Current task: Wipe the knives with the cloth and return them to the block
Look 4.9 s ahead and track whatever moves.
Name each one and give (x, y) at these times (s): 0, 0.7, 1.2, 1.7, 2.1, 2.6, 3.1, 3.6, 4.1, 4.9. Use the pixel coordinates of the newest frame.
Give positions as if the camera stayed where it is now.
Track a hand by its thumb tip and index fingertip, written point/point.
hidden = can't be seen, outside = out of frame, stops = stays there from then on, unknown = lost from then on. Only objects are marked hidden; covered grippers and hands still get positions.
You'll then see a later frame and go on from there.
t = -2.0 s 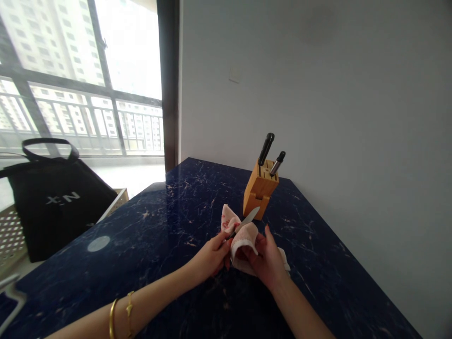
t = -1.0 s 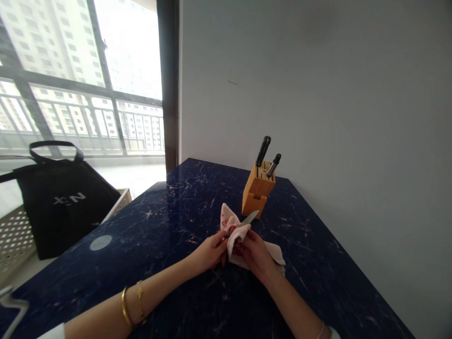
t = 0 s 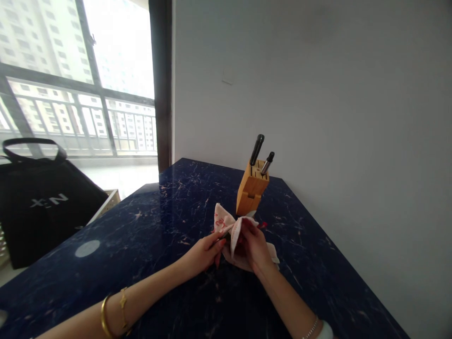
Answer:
right hand: (241, 223)/(238, 228) (233, 232)/(231, 234) (235, 234)/(235, 233) (236, 233)/(236, 233) (234, 234)/(234, 233) (238, 236)/(239, 230) (237, 236)/(239, 232) (235, 235)/(237, 233) (232, 239)/(235, 233) (233, 242)/(234, 234)

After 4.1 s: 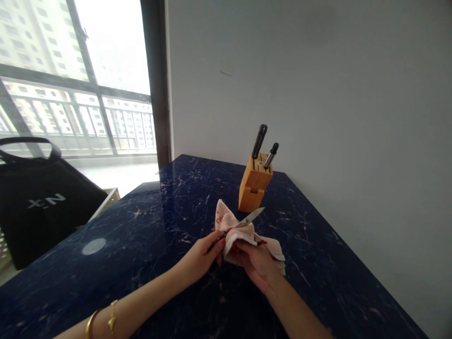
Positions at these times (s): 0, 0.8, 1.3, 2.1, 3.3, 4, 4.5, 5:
small black-handled knife: (241, 224) (242, 225) (243, 222) (241, 230) (240, 225) (228, 217) stops
left hand: (226, 240)/(231, 242) (226, 241)/(233, 236) (228, 240)/(234, 242) (228, 244)/(233, 247) (227, 239)/(230, 247) (223, 235)/(226, 234) (221, 245)/(221, 242) (223, 243)/(223, 241)
right hand: (235, 237)/(238, 231) (236, 240)/(236, 231) (245, 229)/(249, 225) (249, 223)/(251, 223) (236, 232)/(239, 235) (238, 239)/(237, 232) (232, 242)/(225, 230) (232, 243)/(224, 227)

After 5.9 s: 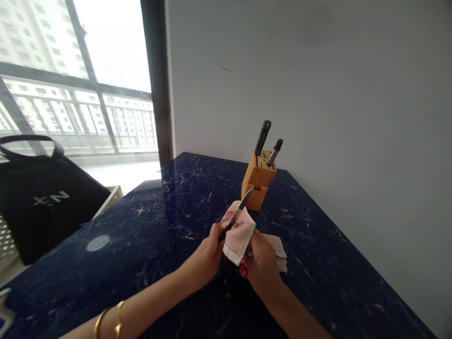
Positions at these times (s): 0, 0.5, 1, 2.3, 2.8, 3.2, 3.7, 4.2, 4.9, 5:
small black-handled knife: (234, 218) (237, 221) (238, 220) (242, 222) (242, 231) (239, 238) (238, 225) stops
pink and white cloth: (241, 234) (242, 233) (242, 233) (243, 231) (244, 230) (252, 233) (258, 233) (243, 230) stops
left hand: (229, 239)/(231, 237) (229, 242)/(234, 236) (229, 241)/(233, 238) (232, 242)/(231, 241) (232, 246)/(230, 247) (235, 246)/(233, 248) (232, 239)/(230, 243) (230, 246)/(239, 234) (226, 247)/(236, 234) (226, 247)/(236, 233)
right hand: (239, 239)/(232, 228) (241, 241)/(234, 227) (239, 239)/(234, 222) (238, 231)/(239, 224) (245, 225)/(246, 224) (263, 213)/(263, 210) (273, 212)/(272, 210) (247, 230)/(245, 220) (243, 230)/(236, 222) (242, 230)/(235, 221)

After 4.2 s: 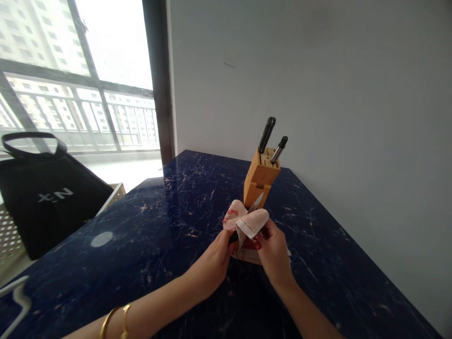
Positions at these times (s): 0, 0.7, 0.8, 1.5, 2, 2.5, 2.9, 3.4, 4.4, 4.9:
small black-handled knife: (243, 222) (242, 220) (242, 221) (241, 219) (245, 223) (244, 230) (235, 216) (216, 205) (222, 208) (226, 216)
pink and white cloth: (247, 229) (246, 230) (246, 229) (247, 230) (249, 229) (261, 233) (254, 232) (245, 229) stops
left hand: (234, 244)/(243, 233) (230, 245)/(240, 232) (230, 246)/(240, 231) (230, 238)/(240, 234) (233, 242)/(243, 238) (233, 246)/(241, 247) (234, 232)/(237, 233) (225, 222)/(229, 218) (230, 225)/(233, 217) (221, 214)/(217, 233)
right hand: (251, 228)/(249, 219) (247, 229)/(240, 220) (246, 229)/(239, 220) (251, 232)/(245, 226) (257, 229)/(253, 218) (272, 210)/(273, 206) (263, 215)/(262, 211) (243, 229)/(242, 221) (235, 239)/(232, 228) (252, 227)/(252, 231)

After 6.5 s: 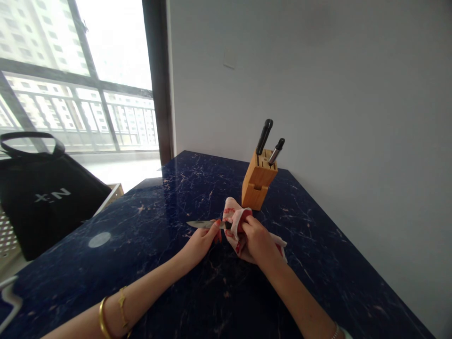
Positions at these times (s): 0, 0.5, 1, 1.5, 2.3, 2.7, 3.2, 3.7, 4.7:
small black-handled knife: (221, 225) (225, 221) (224, 215) (225, 216) (218, 215) (215, 212) (221, 218) stops
pink and white cloth: (242, 226) (243, 224) (244, 220) (245, 221) (251, 220) (254, 222) (247, 220) (251, 221) (252, 221)
left hand: (223, 222)/(220, 241) (228, 222)/(228, 234) (225, 213)/(224, 228) (223, 213)/(224, 229) (215, 211)/(217, 225) (211, 209)/(213, 223) (223, 216)/(224, 229) stops

